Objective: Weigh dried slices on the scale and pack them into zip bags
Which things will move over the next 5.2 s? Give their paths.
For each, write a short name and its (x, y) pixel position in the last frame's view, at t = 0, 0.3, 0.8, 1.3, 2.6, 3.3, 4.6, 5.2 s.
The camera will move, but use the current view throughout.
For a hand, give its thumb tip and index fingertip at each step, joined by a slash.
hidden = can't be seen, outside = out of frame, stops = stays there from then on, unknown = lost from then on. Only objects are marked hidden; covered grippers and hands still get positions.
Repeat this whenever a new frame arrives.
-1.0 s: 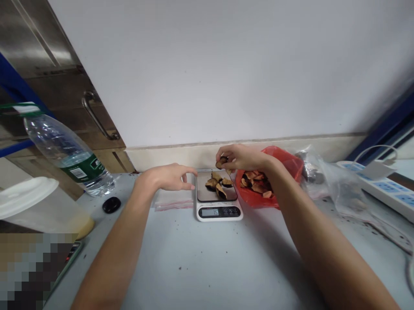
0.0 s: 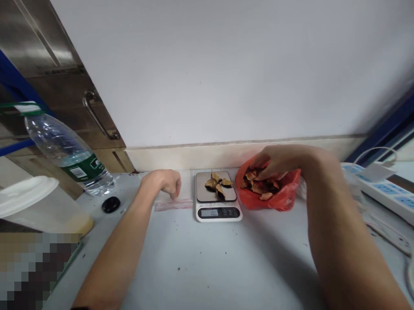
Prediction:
clear zip bag: (175, 196) (178, 190) (199, 164) (207, 161) (189, 184) (191, 187) (189, 184) (190, 181)
left hand: (173, 200)/(174, 197) (175, 179)/(177, 179) (199, 159)/(193, 149) (209, 157)/(208, 138) (192, 195)/(205, 161) (197, 201)/(215, 169) (200, 192)/(205, 167) (200, 192)/(209, 172)

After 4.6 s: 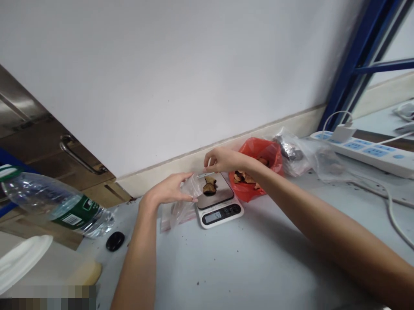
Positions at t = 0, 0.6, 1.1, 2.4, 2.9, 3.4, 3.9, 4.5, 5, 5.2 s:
clear zip bag: (186, 197) (185, 194) (189, 195) (192, 175) (194, 184) (199, 177) (208, 175) (219, 179) stops
portion of dried slices: (210, 186) (209, 186) (211, 185) (193, 180) (195, 193) (201, 187) (215, 185) (229, 185) stops
left hand: (198, 202)/(197, 175) (197, 203)/(202, 179) (198, 205)/(203, 180) (201, 179)/(191, 145) (197, 185)/(203, 152) (199, 177)/(205, 167) (206, 175)/(210, 168) (201, 168)/(200, 167) (204, 165)/(202, 166) (207, 163)/(202, 166)
right hand: (206, 173)/(203, 171) (208, 190)/(202, 176) (210, 191)/(204, 180) (199, 155)/(195, 158) (204, 165)/(208, 168) (212, 163)/(217, 164) (220, 159)/(223, 159) (224, 159)/(229, 158) (224, 160)/(230, 156) (221, 166)/(219, 160)

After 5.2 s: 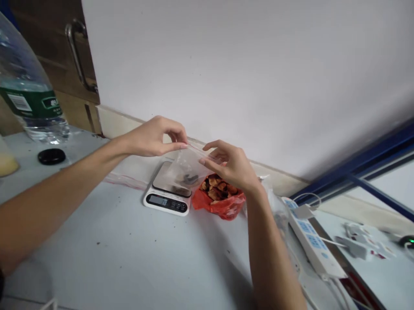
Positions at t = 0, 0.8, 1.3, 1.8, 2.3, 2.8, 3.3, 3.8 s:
clear zip bag: (186, 169) (184, 171) (187, 163) (186, 172) (184, 168) (188, 165) (265, 165) (271, 217)
portion of dried slices: (188, 179) (183, 174) (186, 169) (190, 174) (185, 173) (189, 169) (277, 172) hidden
left hand: (189, 148)/(183, 149) (175, 145)/(166, 150) (182, 136)/(176, 141) (189, 146)/(183, 151) (182, 140)/(177, 147) (187, 131)/(182, 138) (286, 160)/(277, 160) (238, 178)/(234, 182)
right hand: (197, 160)/(201, 155) (199, 157)/(202, 164) (208, 156)/(217, 157) (193, 150)/(197, 157) (202, 152)/(205, 157) (217, 150)/(225, 156) (277, 169)/(268, 168) (275, 197)/(272, 179)

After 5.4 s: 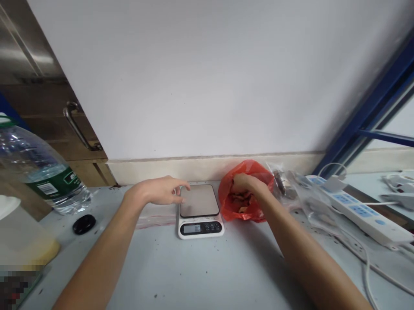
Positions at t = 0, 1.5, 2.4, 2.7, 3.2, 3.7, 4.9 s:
clear zip bag: (158, 214) (158, 214) (158, 214) (158, 203) (178, 179) (174, 187) (174, 196)
left hand: (183, 201)/(188, 191) (179, 198)/(183, 188) (157, 213)/(162, 213) (160, 192)/(169, 190) (186, 172)/(181, 160) (183, 198)/(184, 173) (192, 207)/(191, 185)
right hand: (231, 194)/(233, 196) (200, 193)/(192, 189) (226, 179)/(220, 175) (215, 177)/(208, 176) (187, 177)/(196, 187) (197, 182)/(198, 176) (188, 187)/(181, 170)

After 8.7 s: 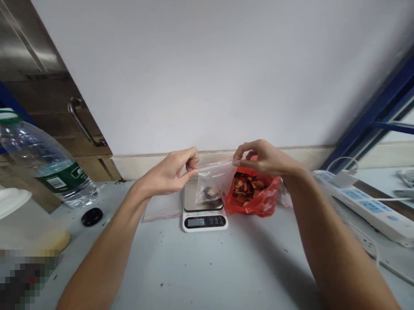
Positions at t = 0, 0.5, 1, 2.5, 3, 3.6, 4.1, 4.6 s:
clear zip bag: (213, 183) (222, 177) (327, 146) hidden hidden hidden hidden hidden
portion of dried slices: (210, 193) (211, 187) (312, 136) hidden hidden hidden hidden hidden
portion of dried slices: hidden hidden hidden (242, 183) (256, 165) (205, 191) stops
left hand: (195, 170)/(189, 170) (200, 161)/(206, 172) (234, 187)/(235, 188) (222, 194)/(224, 196) (208, 185)/(211, 182) (180, 191)/(181, 185) (168, 210)/(172, 198) (167, 219)/(169, 207)
right hand: (232, 164)/(237, 167) (233, 185)/(216, 166) (330, 151)/(307, 144) (245, 189)/(241, 189) (254, 174)/(247, 177) (202, 192)/(192, 186) (209, 188)/(201, 179) (212, 193)/(206, 183)

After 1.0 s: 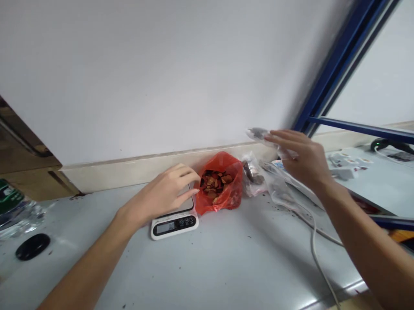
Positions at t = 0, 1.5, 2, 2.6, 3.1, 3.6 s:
portion of dried slices: hidden (210, 182) (218, 164) (171, 196) stops
left hand: (196, 189)/(199, 189) (188, 197)/(191, 198) (173, 190)/(179, 186) (146, 200)/(150, 192) (134, 222)/(140, 207) (133, 233)/(136, 218)
right hand: (274, 146)/(258, 141) (215, 187)/(212, 187) (220, 172)/(214, 175) (172, 196)/(163, 192) (177, 191)/(170, 183) (181, 197)/(176, 187)

